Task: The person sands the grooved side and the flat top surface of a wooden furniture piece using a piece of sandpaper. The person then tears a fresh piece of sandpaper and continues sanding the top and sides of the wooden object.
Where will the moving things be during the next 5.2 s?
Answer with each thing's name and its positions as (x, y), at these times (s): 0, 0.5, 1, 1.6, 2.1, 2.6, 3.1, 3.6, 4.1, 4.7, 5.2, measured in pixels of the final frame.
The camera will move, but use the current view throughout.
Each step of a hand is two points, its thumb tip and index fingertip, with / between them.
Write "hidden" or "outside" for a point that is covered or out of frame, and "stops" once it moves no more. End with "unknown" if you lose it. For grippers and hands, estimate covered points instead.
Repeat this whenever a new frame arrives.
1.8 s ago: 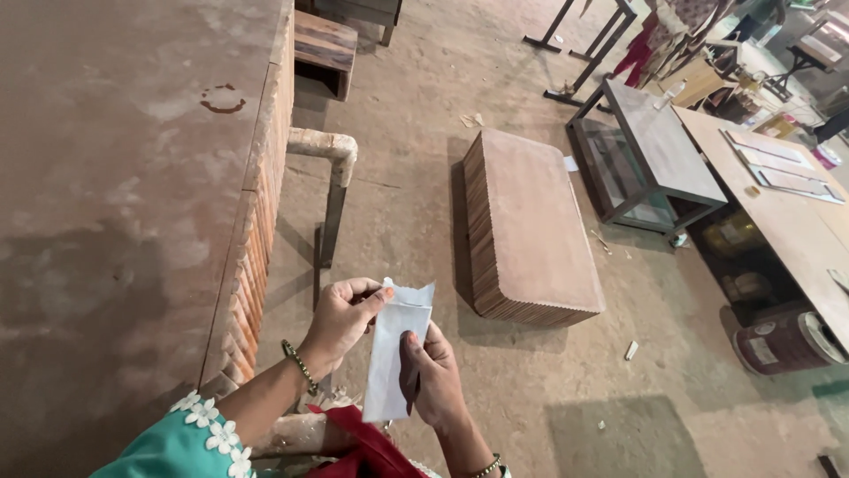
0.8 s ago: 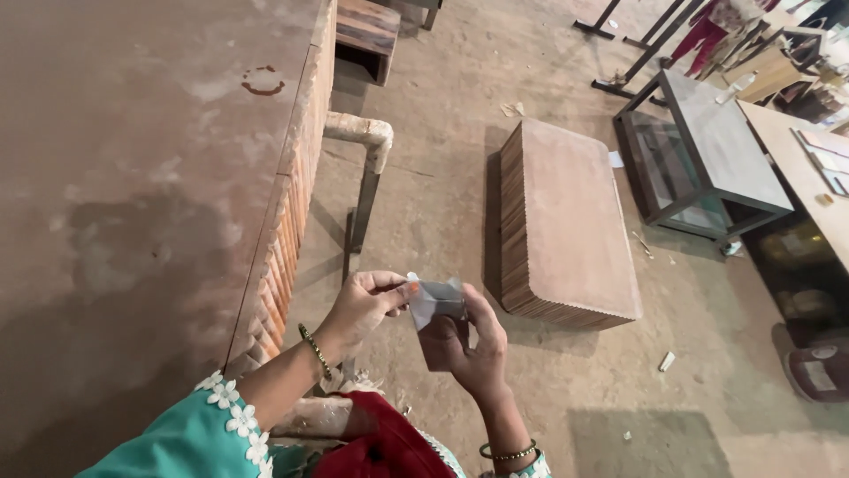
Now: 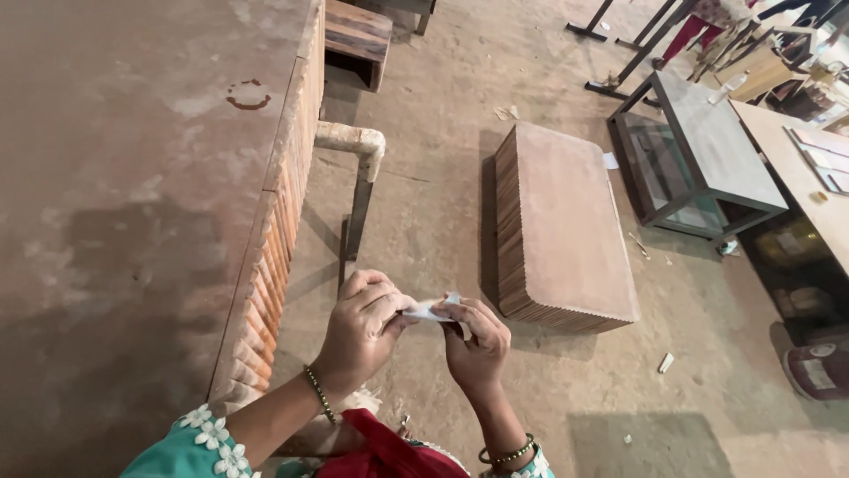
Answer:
folded pale blue-white sandpaper piece: (428, 311) (434, 322) (413, 322) (331, 329) (280, 317) (301, 302) (304, 306) (303, 313) (288, 300) (297, 305) (323, 272)
left hand: (410, 320)/(411, 306) (419, 321)/(411, 314) (408, 304)/(403, 315) (248, 191)/(211, 166) (252, 187)/(211, 167) (252, 182)/(211, 162) (247, 186)/(209, 166) (242, 190)/(209, 171) (239, 191)/(207, 172) (239, 194)/(211, 177) (243, 187)/(211, 157)
right hand: (442, 315)/(440, 304) (449, 320)/(450, 308) (396, 326)/(408, 292) (335, 326)/(319, 312) (273, 366)/(282, 317) (299, 308)/(312, 305) (295, 343)/(289, 315) (298, 341)/(291, 315) (276, 342)/(264, 325) (305, 325)/(301, 298) (335, 268)/(333, 249)

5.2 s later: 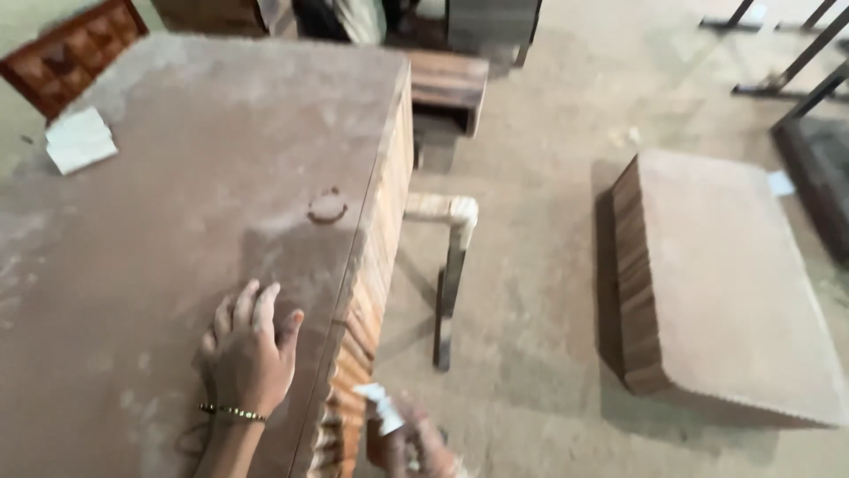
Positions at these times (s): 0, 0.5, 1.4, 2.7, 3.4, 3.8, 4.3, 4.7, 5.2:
folded pale blue-white sandpaper piece: (381, 406) (349, 425) (363, 409) (364, 384) (360, 395) (363, 396) (357, 400) (353, 392) (360, 383)
right hand: (395, 399)/(393, 378) (361, 445)/(355, 417) (366, 413)/(371, 395) (345, 429)/(341, 406) (321, 424)/(329, 417) (328, 424)/(335, 410) (321, 426)/(328, 415) (321, 423)/(326, 418) (337, 433)/(337, 410)

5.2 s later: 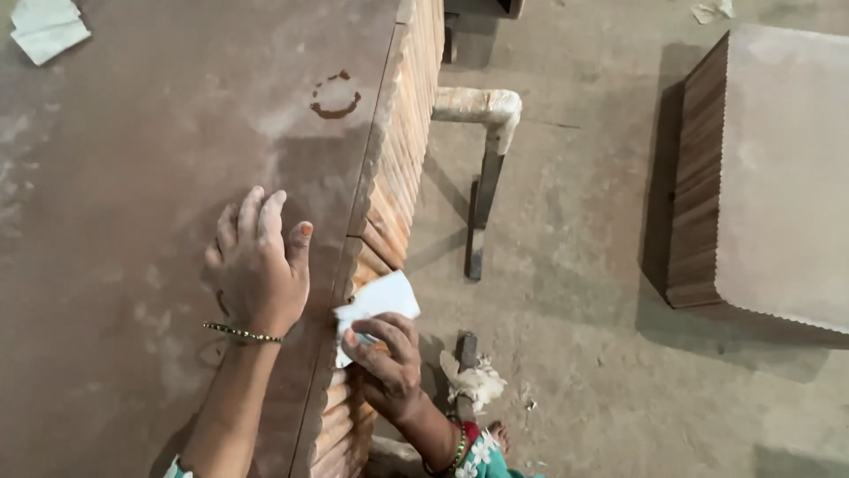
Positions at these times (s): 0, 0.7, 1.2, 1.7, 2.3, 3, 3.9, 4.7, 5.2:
folded pale blue-white sandpaper piece: (374, 308) (365, 301) (358, 329) (388, 330) (361, 339) (357, 338) (355, 327) (353, 342) (359, 365)
left hand: (307, 225)/(278, 196) (304, 217)/(274, 189) (306, 223)/(274, 193) (298, 228)/(268, 196) (302, 226)/(270, 196) (313, 222)/(276, 192) (315, 219)/(277, 190) (325, 225)/(277, 189) (327, 225)/(278, 190)
right hand: (352, 357)/(349, 336) (349, 346)/(335, 328) (361, 346)/(349, 333) (398, 325)/(383, 332) (377, 316)/(381, 312) (357, 349)/(363, 317) (372, 324)/(363, 304) (362, 337)/(359, 333) (368, 344)/(363, 343)

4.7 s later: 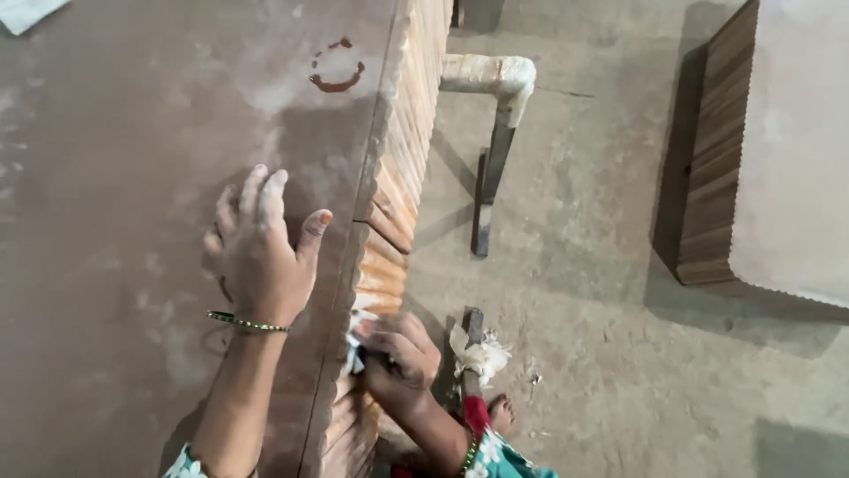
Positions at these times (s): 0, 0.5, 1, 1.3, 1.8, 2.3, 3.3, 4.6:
folded pale blue-white sandpaper piece: (356, 339) (362, 362) (337, 367) (336, 366) (342, 368) (349, 369) (347, 378) (360, 385)
right hand: (365, 332)/(362, 330) (371, 340)/(365, 339) (359, 363)/(353, 356) (357, 370)/(353, 358) (357, 355)/(361, 355) (363, 354)/(351, 351) (355, 367)/(361, 368) (363, 367)/(358, 356)

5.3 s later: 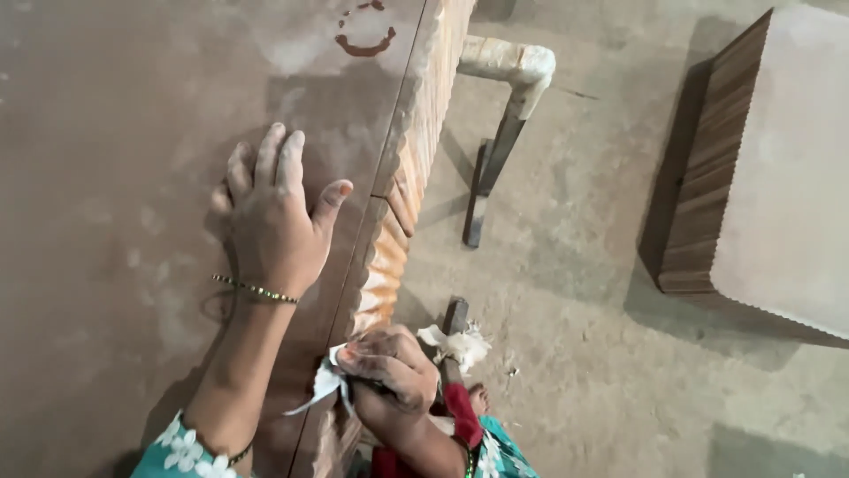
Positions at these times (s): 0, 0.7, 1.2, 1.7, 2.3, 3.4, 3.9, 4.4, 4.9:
folded pale blue-white sandpaper piece: (329, 380) (347, 399) (349, 387) (349, 415) (348, 421) (349, 427) (314, 430) (420, 416) (486, 407)
left hand: (350, 175)/(295, 127) (354, 181)/(299, 136) (354, 178)/(299, 133) (347, 174)/(289, 127) (345, 186)/(289, 143) (353, 182)/(291, 134) (352, 189)/(298, 140) (349, 188)/(307, 144) (385, 367)/(402, 326)
right hand: (341, 356)/(346, 356) (364, 385)/(361, 380) (365, 372)/(363, 369) (356, 370)/(350, 369) (354, 381)/(351, 384) (357, 390)/(355, 391) (338, 408)/(331, 406) (381, 346)/(382, 340) (500, 383)/(521, 365)

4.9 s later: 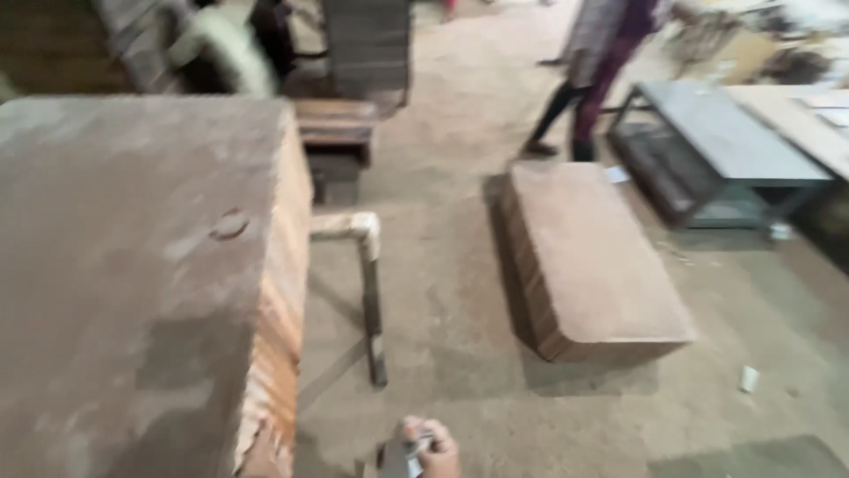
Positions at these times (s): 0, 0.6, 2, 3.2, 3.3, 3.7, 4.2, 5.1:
folded pale blue-white sandpaper piece: (405, 457) (467, 367) (273, 359) (299, 334) (305, 335) (311, 326) (316, 322) (277, 335)
left hand: (303, 454)/(309, 410) (276, 465)/(293, 430) (251, 265)/(216, 238) (251, 272)/(220, 246) (251, 269)/(219, 242) (251, 261)/(219, 234) (251, 270)/(219, 243) (252, 271)/(219, 246)
right hand: (408, 430)/(418, 406) (481, 341)/(481, 330) (276, 352)/(277, 346) (283, 364)/(279, 354) (288, 361)/(282, 347) (282, 354)/(281, 340) (281, 357)/(281, 344) (251, 348)/(254, 339)

